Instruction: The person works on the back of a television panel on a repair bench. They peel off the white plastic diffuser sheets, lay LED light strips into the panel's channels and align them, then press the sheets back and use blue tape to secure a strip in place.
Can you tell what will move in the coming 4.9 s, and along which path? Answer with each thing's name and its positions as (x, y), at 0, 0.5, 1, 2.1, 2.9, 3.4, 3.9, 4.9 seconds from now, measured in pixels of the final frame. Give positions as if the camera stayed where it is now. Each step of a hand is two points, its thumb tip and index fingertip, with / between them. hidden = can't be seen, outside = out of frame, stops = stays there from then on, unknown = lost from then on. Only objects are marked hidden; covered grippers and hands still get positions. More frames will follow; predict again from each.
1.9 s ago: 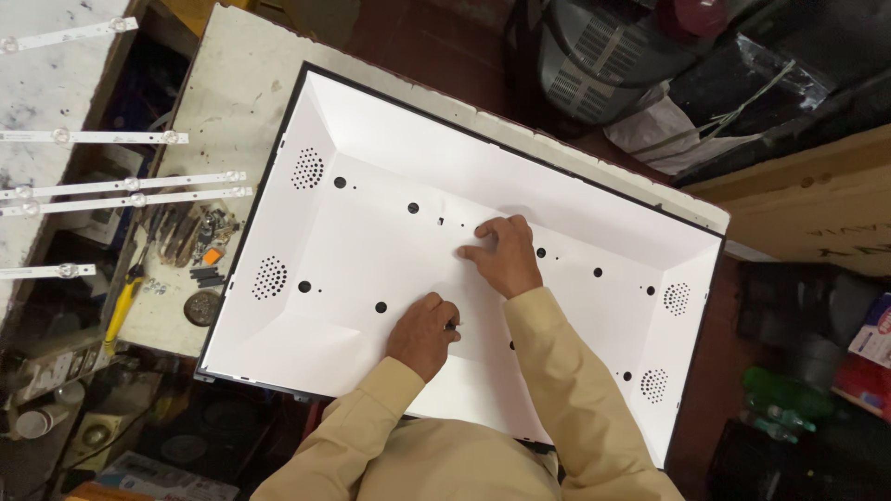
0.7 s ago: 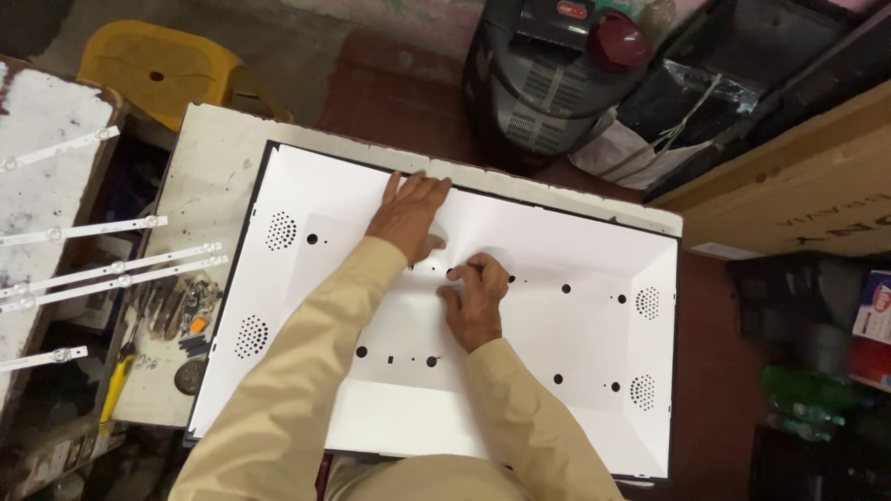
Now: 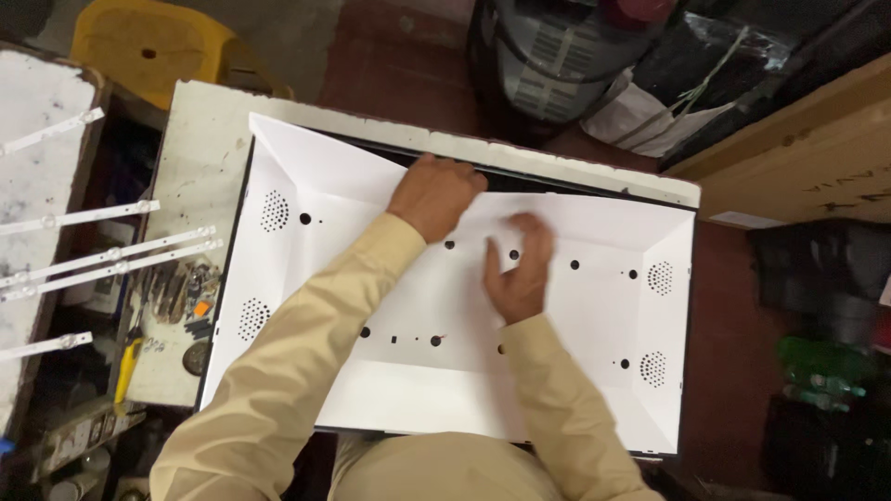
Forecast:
white perforated reflector sheet: (448, 289) (444, 326) (437, 318) hidden (444, 328) (445, 335) (448, 332) (446, 291)
left hand: (457, 197)/(471, 192) (449, 288)/(456, 263) (450, 285)/(454, 270) unknown
right hand: (490, 238)/(508, 216) (501, 258)/(499, 242) (423, 230)/(411, 235) (374, 207)/(372, 208) (446, 261)/(443, 263) (457, 266)/(451, 269) (457, 259)/(452, 259) (472, 173)/(471, 168)

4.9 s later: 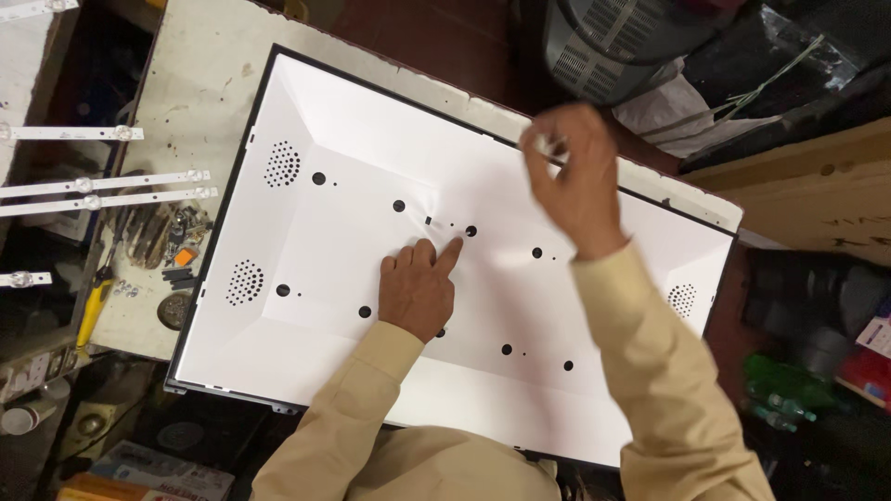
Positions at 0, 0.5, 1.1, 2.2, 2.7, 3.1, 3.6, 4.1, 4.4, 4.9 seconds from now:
left hand: (438, 279)/(455, 240) (439, 276)/(453, 239) (444, 276)/(456, 233) (448, 272)/(456, 235) (447, 272)/(456, 234) (445, 271)/(455, 233) (445, 272)/(455, 234) (442, 268)/(450, 233) (423, 279)/(446, 234) (436, 297)/(454, 255)
right hand: (516, 158)/(516, 152) (475, 235)/(473, 233) (479, 235)/(480, 226) (468, 234)/(475, 229) (466, 233)/(472, 233) (470, 232)/(473, 234) (477, 233)/(486, 234) (479, 224)/(487, 214) (479, 226)/(471, 218) (479, 225)/(478, 215)

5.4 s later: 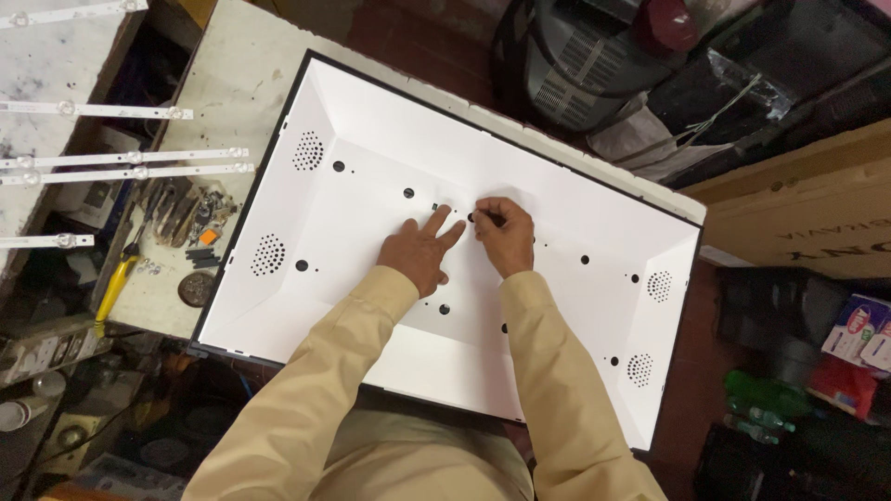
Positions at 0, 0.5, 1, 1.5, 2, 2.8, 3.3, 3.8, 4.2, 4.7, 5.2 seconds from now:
white LED strip: (125, 157) (125, 157) (125, 157) (125, 157) (125, 157) (125, 157) (125, 157) (125, 157) (125, 157) outside outside
left hand: (440, 283)/(461, 223) (438, 286)/(460, 223) (440, 285)/(461, 223) (438, 285)/(460, 221) (425, 303)/(458, 221) (420, 296)/(434, 238) (384, 310)/(389, 284) (178, 286)/(166, 274) (195, 355)/(189, 345) (190, 371)/(190, 356) (209, 308)/(207, 290)
right hand: (476, 211)/(475, 203) (473, 220)/(477, 208) (445, 314)/(446, 305) (457, 310)/(451, 303) (457, 309)/(454, 304) (456, 302)/(456, 297) (470, 309)/(472, 303) (432, 303)/(436, 296) (208, 197)/(192, 161) (149, 156)/(160, 153) (175, 167)/(182, 164)

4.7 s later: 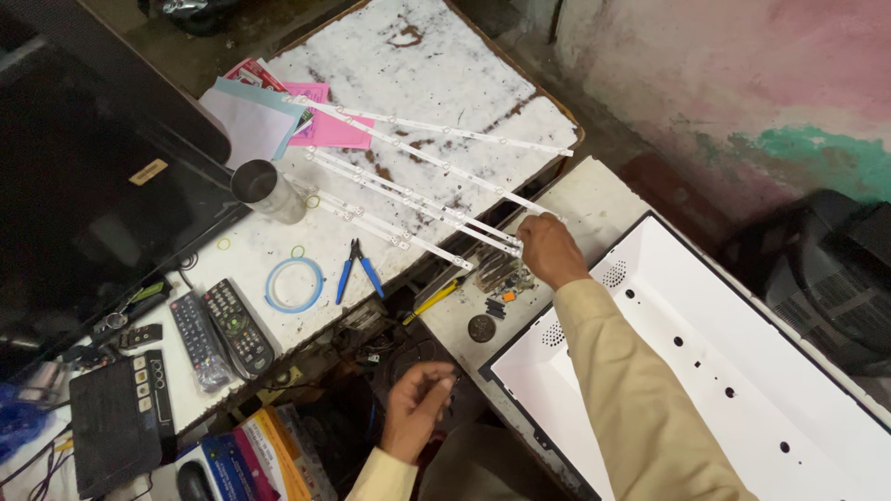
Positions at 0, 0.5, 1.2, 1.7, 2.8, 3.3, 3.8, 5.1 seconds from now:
white LED strip: (414, 196) (436, 190) (611, 436) (614, 441) (608, 437) (613, 442) (614, 442) (622, 452)
left hand: (448, 383)/(451, 371) (505, 347)/(509, 333) (641, 406)/(640, 409) (657, 459)/(658, 445) (666, 461)/(655, 454) (662, 458)/(650, 454) (648, 457)/(661, 448) (618, 422)/(622, 419)
right hand: (516, 231)/(518, 231) (550, 249)/(552, 248) outside outside (677, 475)/(684, 457) (674, 475)/(679, 457) (671, 476)/(674, 460) outside

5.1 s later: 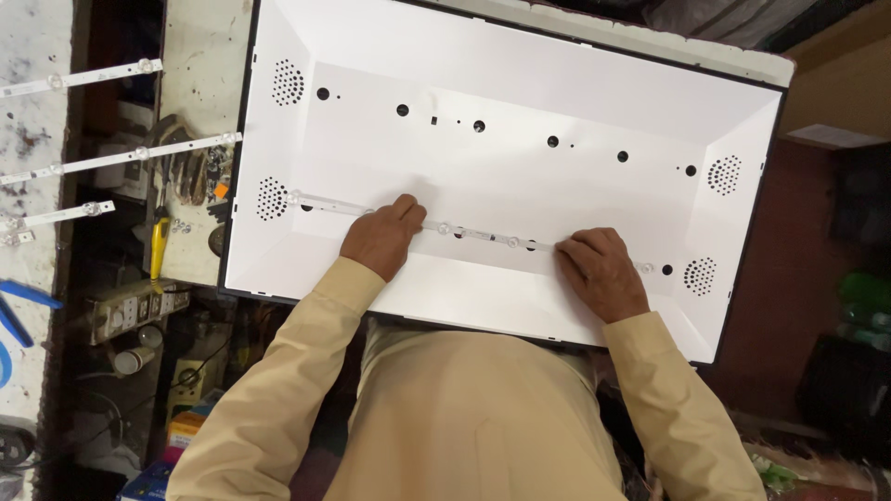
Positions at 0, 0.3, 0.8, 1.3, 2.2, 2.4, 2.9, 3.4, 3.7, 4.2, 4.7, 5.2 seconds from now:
white LED strip: (125, 157) (125, 157) (125, 157) (125, 157) outside outside (358, 141) (513, 124) (504, 126) (501, 123) (493, 126) (491, 128)
left hand: (413, 228)/(415, 222) (410, 230)/(418, 223) (409, 235)/(424, 227) (411, 235)/(424, 226) (329, 251)/(323, 239) (268, 231)/(250, 215) (317, 134)/(341, 127) (463, 155)/(466, 148) (475, 147)/(474, 142) stops
right hand: (563, 257)/(563, 245) (564, 262)/(563, 250) (586, 264)/(583, 249) (586, 248)/(590, 238) (200, 160)/(189, 134) (239, 162)/(233, 145) (548, 206)/(539, 183) (552, 150)/(545, 135) (532, 148)/(523, 131) (527, 147)/(517, 132) (526, 142)/(507, 131) (526, 150)/(498, 134)

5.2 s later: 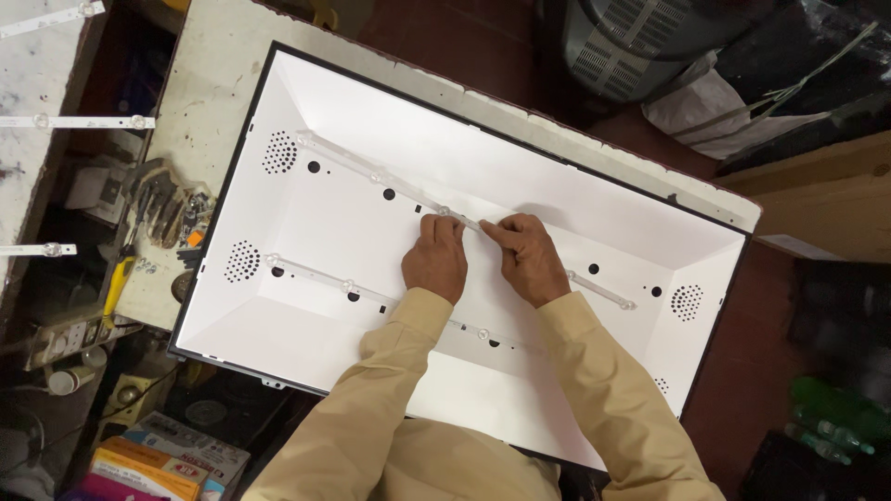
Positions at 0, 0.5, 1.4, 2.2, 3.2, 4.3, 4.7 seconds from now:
left hand: (461, 228)/(452, 228) (454, 236)/(462, 216) (414, 217)/(429, 194) (408, 207)/(424, 194) (421, 205)/(441, 192) (409, 252)/(404, 228) (457, 280)/(435, 215)
right hand: (506, 243)/(481, 224) (512, 249)/(481, 228) (520, 250)/(521, 228) (644, 288)/(653, 273) (637, 287)/(635, 284) (621, 285)/(621, 262) (494, 225)/(491, 217)

